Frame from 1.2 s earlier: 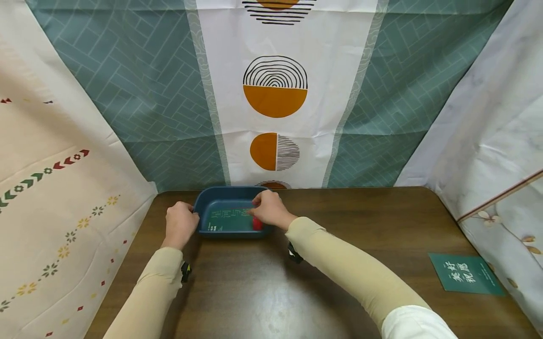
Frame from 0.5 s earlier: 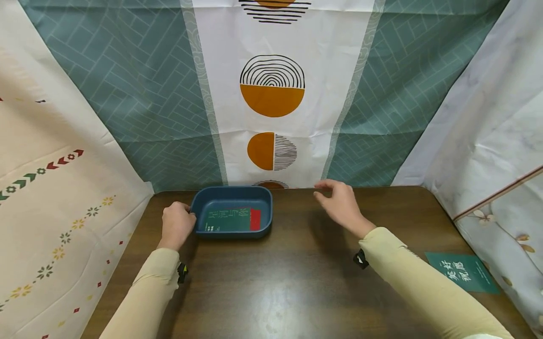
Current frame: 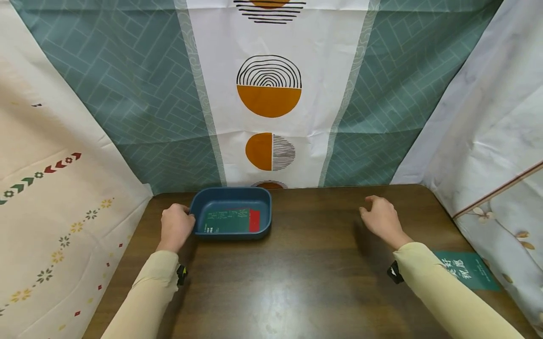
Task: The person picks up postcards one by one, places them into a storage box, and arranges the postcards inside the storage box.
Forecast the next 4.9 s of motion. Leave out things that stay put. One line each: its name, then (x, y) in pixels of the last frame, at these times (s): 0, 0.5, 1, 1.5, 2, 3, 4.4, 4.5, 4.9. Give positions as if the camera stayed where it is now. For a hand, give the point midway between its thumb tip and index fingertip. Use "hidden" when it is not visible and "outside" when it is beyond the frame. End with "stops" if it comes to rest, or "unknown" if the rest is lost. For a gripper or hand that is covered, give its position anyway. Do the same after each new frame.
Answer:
green postcard with large white Chinese characters: (464, 270) (463, 270) (412, 247) (348, 228) (346, 231) (347, 232) (333, 214) (331, 213) (316, 207)
right hand: (362, 204) (400, 234) (360, 241) (311, 230) (345, 216) (351, 226) (341, 199) (339, 198) (325, 193)

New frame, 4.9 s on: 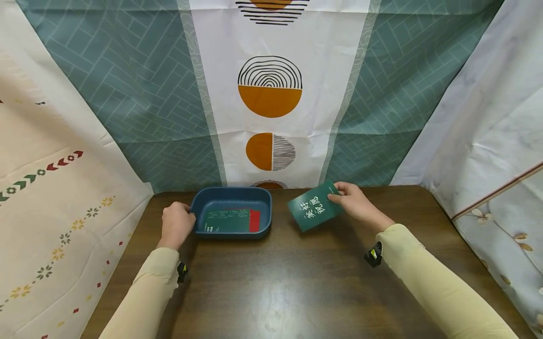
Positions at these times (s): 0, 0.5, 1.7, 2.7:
green postcard with large white Chinese characters: (316, 206) (283, 191) (230, 210) hidden
right hand: (325, 193) (294, 185) (243, 206) unknown

